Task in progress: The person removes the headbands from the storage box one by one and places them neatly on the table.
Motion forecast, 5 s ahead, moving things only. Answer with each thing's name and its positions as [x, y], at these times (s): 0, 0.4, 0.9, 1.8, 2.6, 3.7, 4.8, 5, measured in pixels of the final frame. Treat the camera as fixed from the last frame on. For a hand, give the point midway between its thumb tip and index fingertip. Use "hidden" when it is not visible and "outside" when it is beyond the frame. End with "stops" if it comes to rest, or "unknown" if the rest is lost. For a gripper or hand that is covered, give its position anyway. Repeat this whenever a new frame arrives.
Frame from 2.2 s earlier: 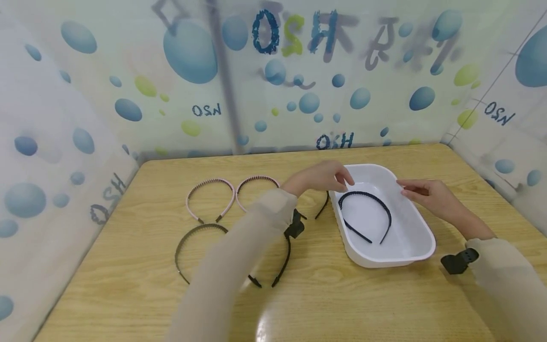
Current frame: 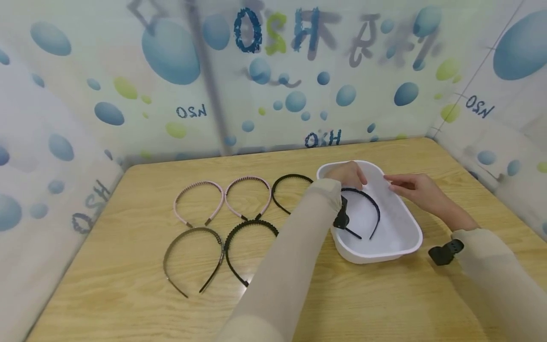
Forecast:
black toothed headband: [355, 213] [355, 213] [355, 213] [358, 213] [355, 195] [318, 178] [293, 209] [291, 217]
left hand: [360, 186] [355, 189] [352, 189] [353, 188] [350, 169] [317, 150] [293, 181] [293, 187]

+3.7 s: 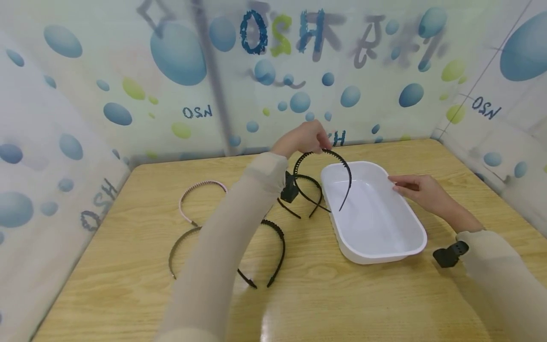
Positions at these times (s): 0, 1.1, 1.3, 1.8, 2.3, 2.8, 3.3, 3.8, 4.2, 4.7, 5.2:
black toothed headband: [322, 179] [297, 209] [295, 217] [299, 227] [303, 234] [306, 238] [308, 242] [309, 243] [310, 246] [311, 250] [311, 251]
left hand: [322, 150] [298, 181] [297, 187] [301, 198] [305, 205] [307, 208] [310, 212] [310, 213] [312, 217] [312, 220] [312, 222]

